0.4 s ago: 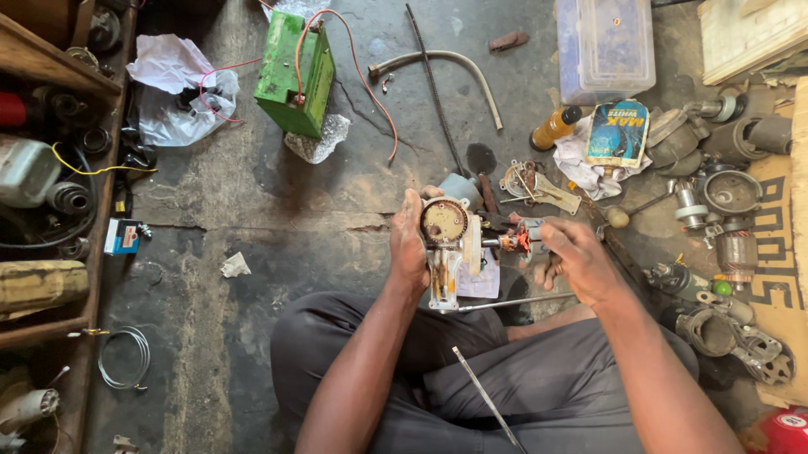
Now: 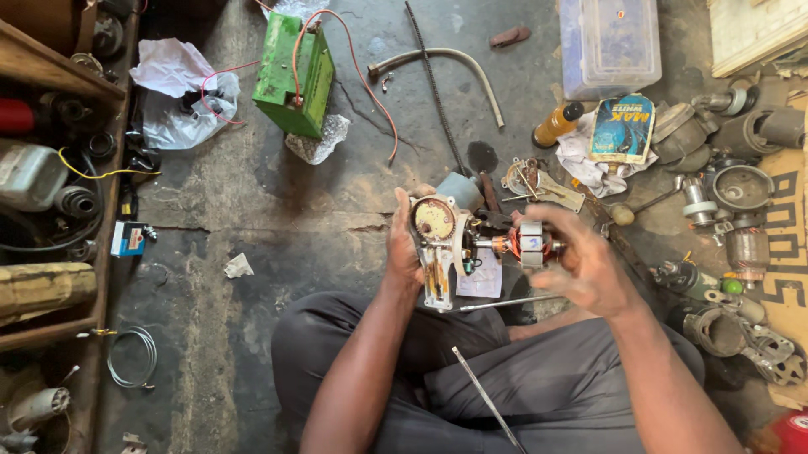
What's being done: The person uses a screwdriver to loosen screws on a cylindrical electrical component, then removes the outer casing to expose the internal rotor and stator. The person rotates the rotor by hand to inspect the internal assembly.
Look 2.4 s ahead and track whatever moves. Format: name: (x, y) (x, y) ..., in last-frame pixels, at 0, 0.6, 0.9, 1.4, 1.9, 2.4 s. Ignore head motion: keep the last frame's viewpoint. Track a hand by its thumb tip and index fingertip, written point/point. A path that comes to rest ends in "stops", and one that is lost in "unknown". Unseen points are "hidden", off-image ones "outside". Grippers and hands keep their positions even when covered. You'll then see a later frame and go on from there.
right hand: (538, 274)/(531, 220) (544, 219)/(513, 214) (542, 235)/(522, 211) (536, 227)/(513, 212) (548, 255)/(525, 218) (543, 220)/(518, 216)

